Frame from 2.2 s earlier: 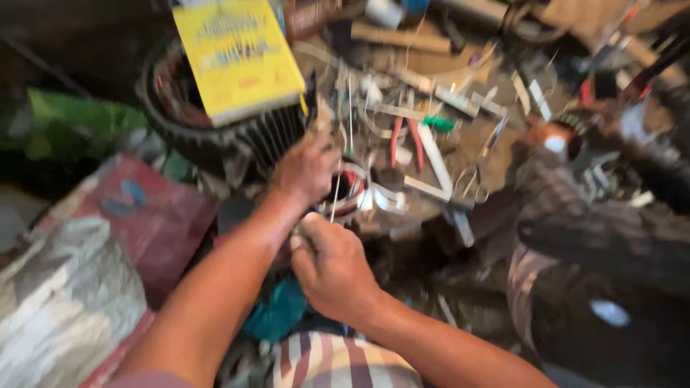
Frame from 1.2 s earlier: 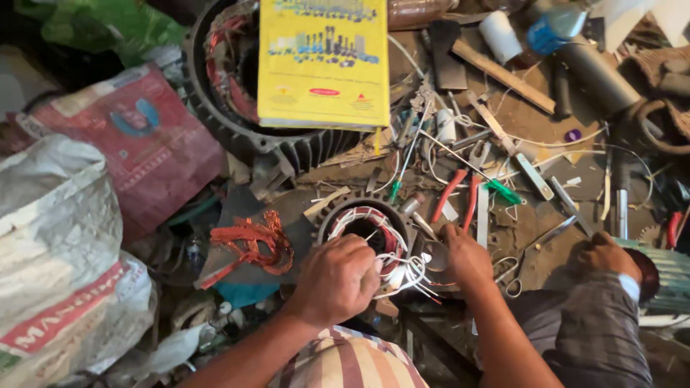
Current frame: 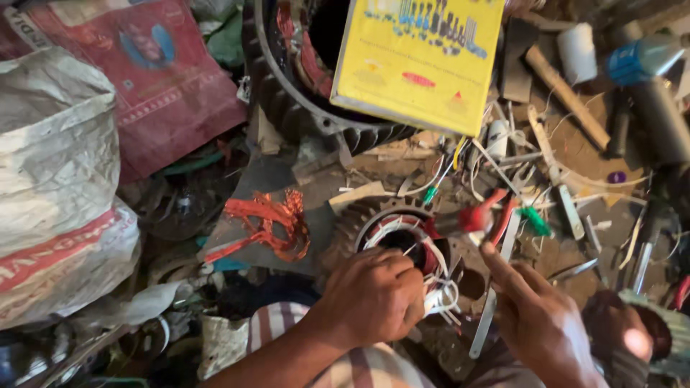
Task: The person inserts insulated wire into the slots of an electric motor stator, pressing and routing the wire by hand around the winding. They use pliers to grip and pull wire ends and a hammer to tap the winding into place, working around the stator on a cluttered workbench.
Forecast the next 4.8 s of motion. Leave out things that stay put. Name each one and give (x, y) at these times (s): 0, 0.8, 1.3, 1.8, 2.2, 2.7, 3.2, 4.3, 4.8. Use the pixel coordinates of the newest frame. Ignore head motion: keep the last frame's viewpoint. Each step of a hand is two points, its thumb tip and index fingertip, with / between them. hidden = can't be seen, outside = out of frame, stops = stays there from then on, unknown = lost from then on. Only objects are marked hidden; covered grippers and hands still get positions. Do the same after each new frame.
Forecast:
red-faced mallet with steel handle: (469, 228) (509, 248) (483, 236) (483, 297) (452, 271) (418, 291) (427, 321) (443, 230) (443, 235)
white binding cord: (411, 250) (405, 251) (405, 247) (447, 223) (441, 224) (464, 244) (460, 245) (463, 257) (462, 254)
left hand: (417, 302)/(406, 296) (414, 299)/(404, 292) (410, 295)/(399, 292) (507, 219)/(483, 218) (496, 217)/(487, 218) (506, 209)/(478, 216) (493, 213)/(485, 208) (511, 211)/(488, 221) (518, 204)/(497, 217)
right hand: (508, 298)/(493, 254) (512, 299)/(508, 260) (502, 293)/(498, 257) (556, 338)/(507, 304) (518, 329)/(454, 307) (500, 318)/(445, 292) (510, 325)/(455, 314) (504, 291)/(466, 251) (499, 293)/(457, 256)

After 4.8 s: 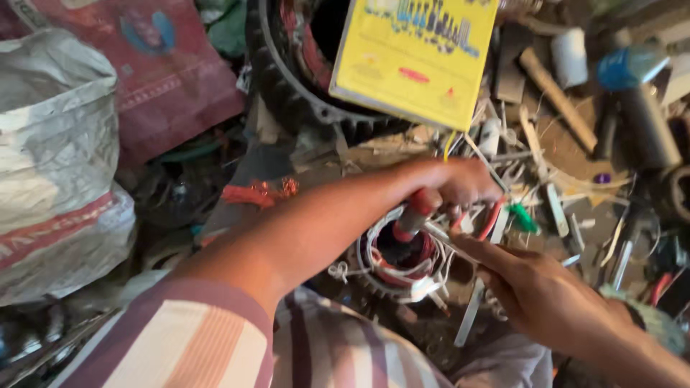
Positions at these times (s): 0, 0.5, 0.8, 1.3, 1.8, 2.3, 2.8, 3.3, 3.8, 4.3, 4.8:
small motor stator with copper windings: (401, 253) (401, 253) (401, 253) (401, 253) (401, 253) (392, 243) (393, 247) (400, 247) stops
red-faced mallet with steel handle: (431, 227) (454, 225) (572, 259) (519, 236) (511, 356) stops
white binding cord: (451, 248) (454, 242) (456, 241) (459, 222) (450, 227) (447, 202) (407, 179) (455, 223) (429, 338) (391, 281) (409, 270)
left hand: (506, 201)/(485, 212) (467, 213)/(473, 211) (495, 205)/(481, 216) (487, 195)/(468, 200) (469, 195)/(458, 202) (458, 173)/(436, 172) (395, 147)/(380, 163) (430, 232)/(409, 232) (382, 270)/(367, 266) (390, 275)/(372, 273) (403, 276)/(389, 272)
right hand: (482, 284)/(443, 247) (520, 288)/(485, 234) (541, 321)/(566, 284) (501, 275)/(521, 247) (418, 302)/(450, 279) (372, 294)/(431, 245) (414, 288)/(466, 223) (496, 251)/(463, 207) (615, 360)/(642, 345) (478, 331)/(492, 318) (425, 233)/(437, 221)

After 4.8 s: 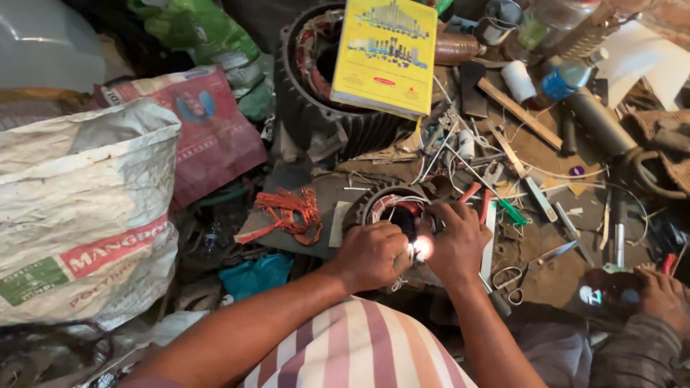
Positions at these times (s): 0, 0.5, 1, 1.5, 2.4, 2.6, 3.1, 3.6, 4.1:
white binding cord: (411, 250) (411, 248) (407, 251) (410, 248) (407, 251) (407, 249) (408, 251) (407, 256) (414, 222)
left hand: (407, 256)/(394, 254) (404, 261)/(392, 258) (406, 262)/(393, 258) (404, 259)/(391, 257) (403, 255)/(391, 254) (403, 254)/(392, 252) (403, 258)/(393, 252) (403, 260)/(391, 256) (417, 215)/(405, 216)
right hand: (421, 223)/(429, 212) (424, 222)/(431, 215) (421, 217)/(424, 213) (423, 217)/(436, 207) (404, 216)/(417, 192) (406, 214)/(423, 189) (416, 214)/(418, 196) (404, 221)/(403, 206) (437, 228)/(429, 209)

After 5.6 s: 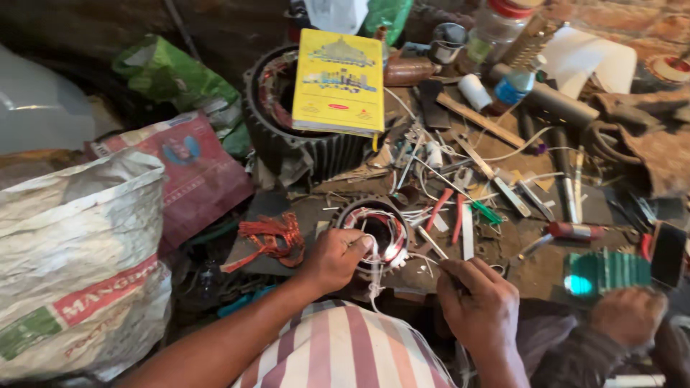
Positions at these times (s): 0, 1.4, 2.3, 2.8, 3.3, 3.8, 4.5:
white binding cord: (374, 259) (381, 271) (381, 271) (376, 268) (366, 261) stops
left hand: (369, 242)/(363, 254) (373, 279)/(362, 284) (373, 273)/(359, 281) (370, 254)/(352, 266) (365, 242)/(349, 256) (366, 235)/(350, 248) (368, 233)/(351, 245)
right hand: (444, 272)/(445, 263) (409, 245)/(409, 242) (409, 233)/(404, 223) (397, 215)/(390, 206) (396, 216)/(388, 204) (377, 216)/(375, 197) (376, 219)/(378, 196)

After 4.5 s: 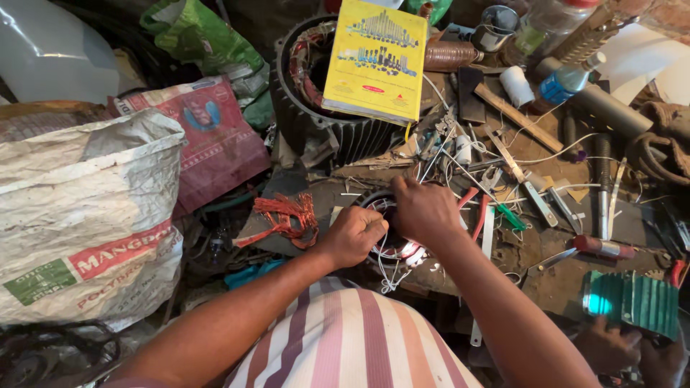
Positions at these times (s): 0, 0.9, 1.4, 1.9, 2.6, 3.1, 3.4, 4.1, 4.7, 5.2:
white binding cord: (383, 248) (384, 238) (384, 241) (383, 242) (385, 242) (392, 236) (393, 255) (396, 261) (397, 248) (398, 247)
left hand: (387, 224)/(368, 235) (381, 216)/(370, 235) (384, 217)/(370, 231) (384, 218)/(370, 235) (387, 219)/(372, 232) (388, 211)/(387, 229) (394, 218)/(390, 233) (402, 235)/(384, 241) (396, 245)/(382, 249) (393, 248)/(383, 251)
right hand: (397, 211)/(402, 186) (444, 203)/(435, 192) (441, 208)/(441, 201) (428, 231)/(425, 216) (427, 222)/(423, 214) (452, 217)/(450, 212) (430, 238)/(430, 232) (440, 241)/(439, 234) (437, 218)/(435, 210) (428, 214)/(422, 204)

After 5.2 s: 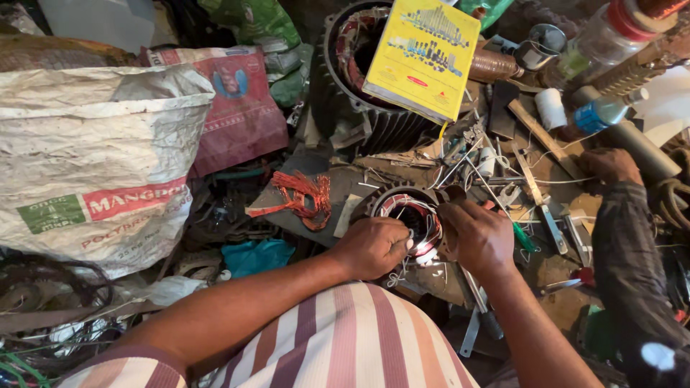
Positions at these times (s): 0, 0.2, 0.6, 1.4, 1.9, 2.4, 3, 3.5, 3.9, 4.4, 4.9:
white binding cord: (410, 246) (409, 245) (407, 244) (407, 241) (407, 241) (406, 242) (407, 243) (407, 242) (420, 218) (459, 211) (458, 223)
left hand: (405, 246)/(394, 246) (406, 246)/(393, 247) (407, 237)/(390, 243) (408, 239)/(391, 243) (408, 239)/(390, 243) (408, 238)/(390, 244) (408, 240)/(391, 244) (408, 240)/(391, 245) (416, 236)/(403, 242) (461, 197)/(451, 204) (468, 205)/(470, 205)
right hand: (445, 218)/(441, 208) (452, 212)/(447, 202) (446, 226)/(441, 214) (447, 232)/(440, 209) (442, 232)/(437, 215) (448, 213)/(443, 203) (444, 209)/(441, 198) (442, 211)/(445, 204) (449, 229)/(449, 201) (557, 203)/(572, 188) (421, 240)/(423, 242)

